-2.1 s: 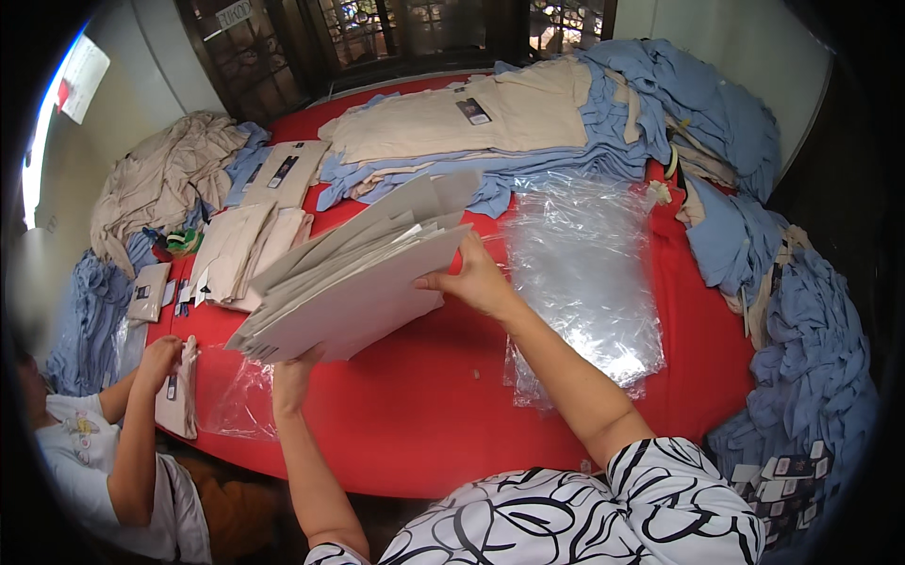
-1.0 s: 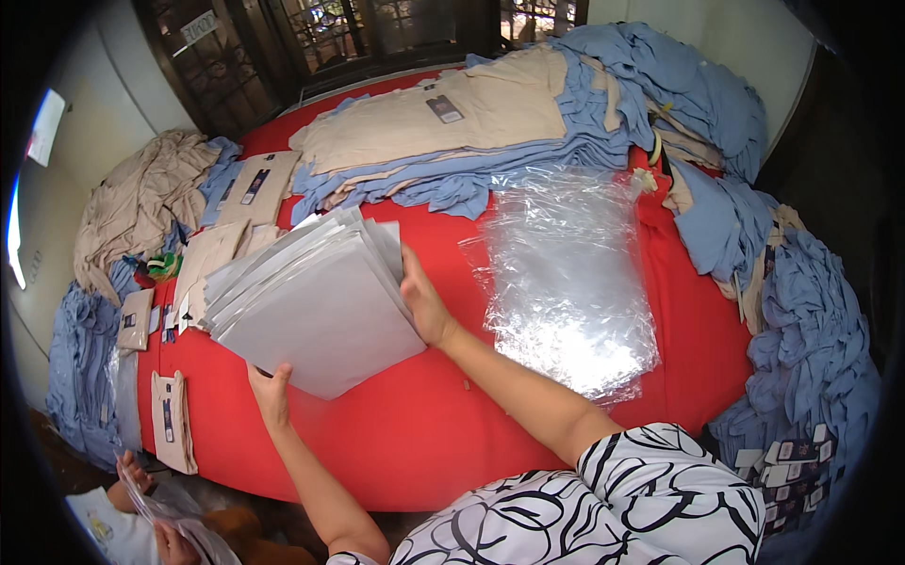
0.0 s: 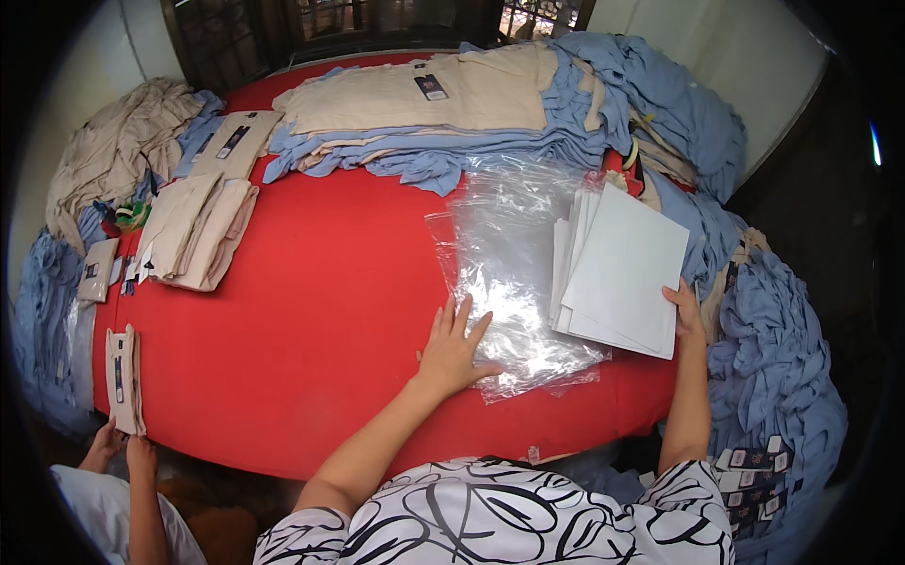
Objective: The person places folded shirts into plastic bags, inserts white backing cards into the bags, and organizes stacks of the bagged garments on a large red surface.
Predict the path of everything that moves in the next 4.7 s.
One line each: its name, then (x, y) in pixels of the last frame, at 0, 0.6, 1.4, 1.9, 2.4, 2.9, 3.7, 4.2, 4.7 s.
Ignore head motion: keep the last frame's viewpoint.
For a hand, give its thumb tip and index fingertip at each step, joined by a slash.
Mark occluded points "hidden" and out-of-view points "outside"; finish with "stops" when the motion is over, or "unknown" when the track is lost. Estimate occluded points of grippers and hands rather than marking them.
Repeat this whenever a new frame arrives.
stack of white backing cards: (622, 271) (604, 256) stops
folded beige shirt: (181, 223) (181, 223) (192, 219) (194, 228) (322, 333) (337, 364) (336, 363) (343, 359) (334, 360)
left hand: (500, 370)/(487, 313) (238, 270)/(224, 254) (251, 312)/(252, 315) (248, 264)/(253, 246) (266, 316)/(279, 305) (279, 310)/(277, 297) (270, 305)/(260, 291) (297, 296)/(289, 296) (308, 293)/(300, 288)
right hand: (663, 289)/(660, 270) (592, 280)/(597, 251) (239, 173)/(246, 164) (225, 182)/(232, 181) (344, 395)/(353, 386) (347, 296)/(363, 278) (361, 375)/(365, 358) (349, 264)/(359, 258) (322, 322)/(329, 293)

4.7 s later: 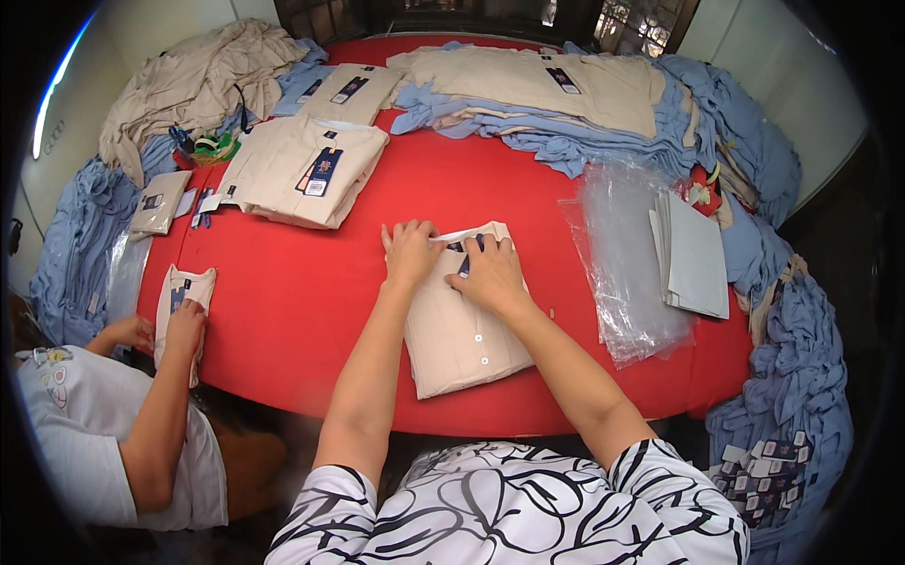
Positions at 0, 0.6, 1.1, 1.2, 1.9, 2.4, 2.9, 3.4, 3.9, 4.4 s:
clear plastic bag: (628, 261) (628, 261) (628, 261) (630, 260) (689, 231) (615, 246) (574, 225) (507, 285) (488, 319) (538, 340)
left hand: (441, 243)/(432, 237) (438, 240)/(431, 238) (452, 232)/(450, 220) (518, 252)/(519, 238) (631, 296)/(618, 272) (574, 228)/(564, 190) (543, 186)/(553, 170) (458, 269)/(447, 213) (442, 306)/(413, 259) (570, 383)/(560, 331)
right hand: (461, 271)/(471, 244) (480, 280)/(484, 271) (574, 276)/(577, 270) (629, 283)/(633, 280) (690, 192)/(687, 193) (653, 261)/(647, 251) (627, 210)/(630, 194) (607, 198)/(619, 178) (535, 232)/(531, 235) (569, 305)/(556, 274)

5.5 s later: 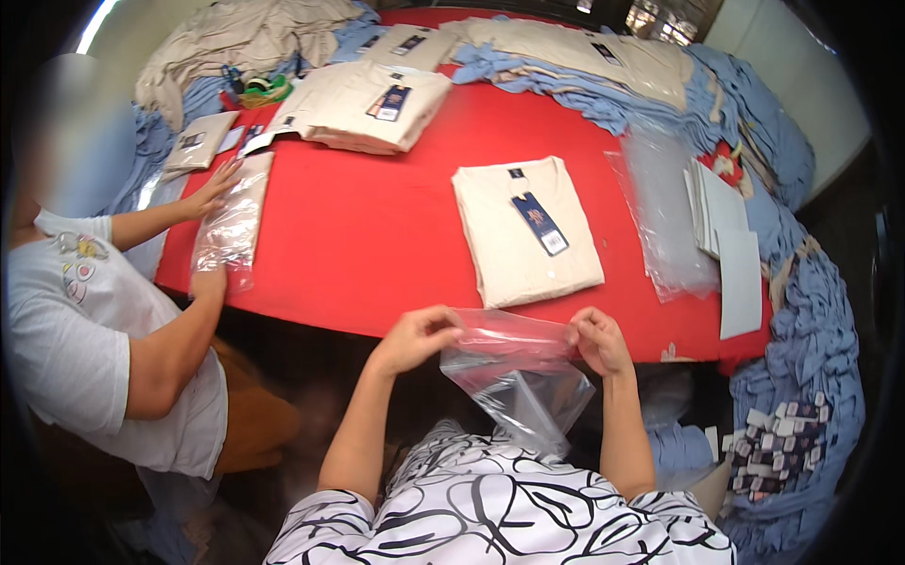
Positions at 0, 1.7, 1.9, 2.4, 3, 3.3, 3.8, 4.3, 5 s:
folded beige shirt: (527, 230) (527, 230) (527, 230) (525, 235) (516, 247) (508, 187) (510, 195) (541, 147) (512, 176)
clear plastic bag: (516, 374) (534, 276) (534, 271) (527, 264) (512, 256) (506, 189) (516, 199) (553, 166) (515, 185)
left hand: (460, 332)/(462, 330) (467, 226)/(463, 219) (463, 221)/(459, 215) (465, 197)/(460, 196) (469, 158)/(462, 169) (579, 157)/(552, 143) (602, 251)/(606, 234) (549, 227)/(545, 197) (496, 251)/(509, 238)
right hand: (581, 324)/(574, 321) (566, 203)/(568, 198) (558, 195)/(560, 190) (552, 184)/(554, 181) (559, 182)/(555, 183) (579, 225)/(577, 221) (553, 228)/(538, 220) (570, 210)/(570, 193) (484, 144)/(494, 116)

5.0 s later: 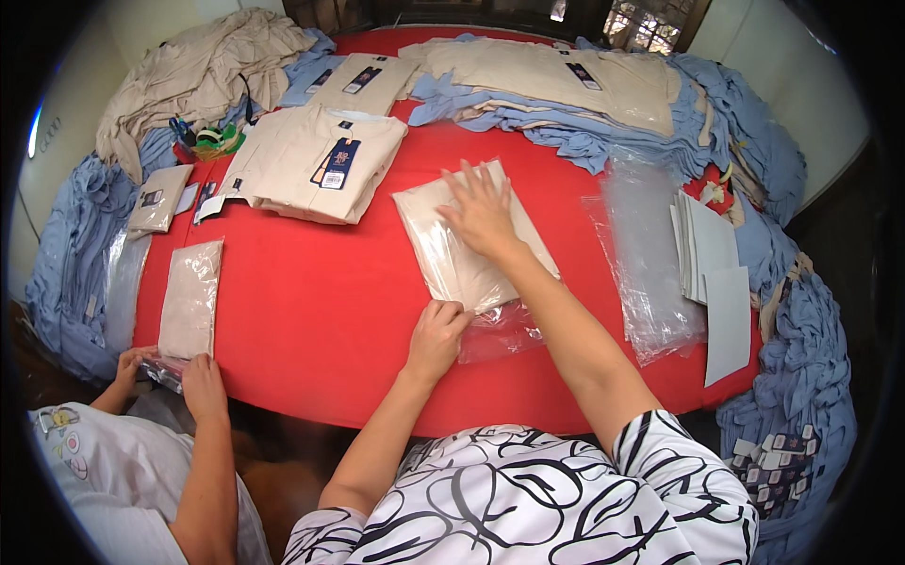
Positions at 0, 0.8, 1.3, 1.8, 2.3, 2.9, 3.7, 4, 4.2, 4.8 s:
folded beige shirt: (474, 240) (486, 255) stops
clear plastic bag: (477, 254) (475, 258) (480, 263) (485, 271) (492, 275) stops
left hand: (459, 328)/(472, 314) (454, 340)/(478, 308) (464, 347)/(488, 321) (463, 350)/(489, 328) (474, 363)/(496, 335) (533, 337)/(548, 318) (533, 338)/(549, 315) (531, 340)/(548, 323) stops
right hand: (439, 208)/(450, 171) (504, 286)/(505, 275) (489, 366)/(493, 365) (524, 364)/(522, 357) (550, 376)/(548, 365) (551, 372)/(550, 371) (542, 355)/(546, 350) (546, 362)/(550, 361) (560, 398)/(559, 397) (597, 360)/(598, 356)

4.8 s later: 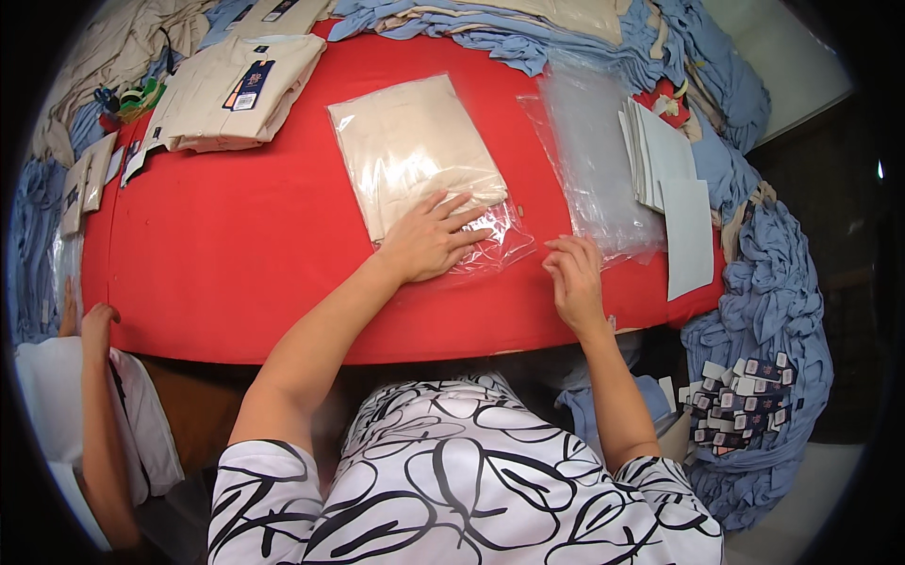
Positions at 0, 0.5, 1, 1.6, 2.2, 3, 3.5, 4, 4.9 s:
clear plastic bag: (424, 174) (424, 176) (433, 184) (431, 188) (426, 189) (434, 196) (424, 167) (423, 170) (432, 164)
right hand: (546, 265)/(547, 260) (523, 258)/(530, 255) (561, 240)/(563, 232) (521, 210)/(531, 187) (366, 171)/(379, 124) (528, 233)/(517, 228) (498, 163)/(496, 165) (488, 161)/(491, 157) (392, 206)/(400, 152)

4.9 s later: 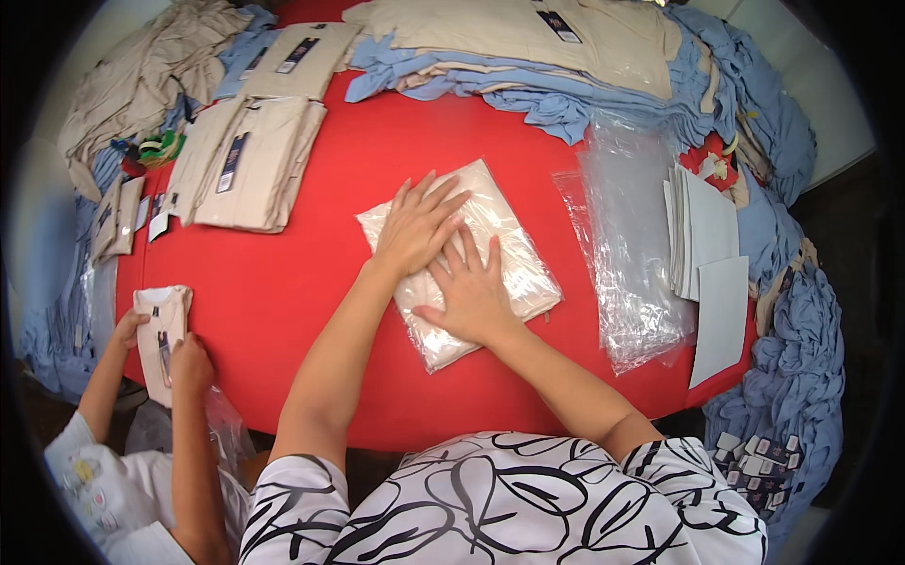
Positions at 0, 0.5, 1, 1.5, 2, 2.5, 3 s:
folded beige shirt: (460, 264) (456, 265) (498, 308) (405, 360) (80, 241) (92, 219) (92, 219)
clear plastic bag: (460, 264) (457, 263) (499, 303) (406, 357) (80, 242) (92, 219) (92, 219)
left hand: (457, 220)/(462, 196) (460, 342)/(450, 300) (425, 369)/(436, 335) (396, 393)/(376, 366) (61, 264)/(59, 257) (210, 168)/(201, 164) (264, 203)/(236, 205)
right hand: (418, 308)/(427, 249) (475, 274)/(507, 218) (555, 271)/(553, 207) (527, 271)/(523, 255) (541, 275)/(534, 271) (546, 277)/(541, 272) (349, 64)/(356, 71)

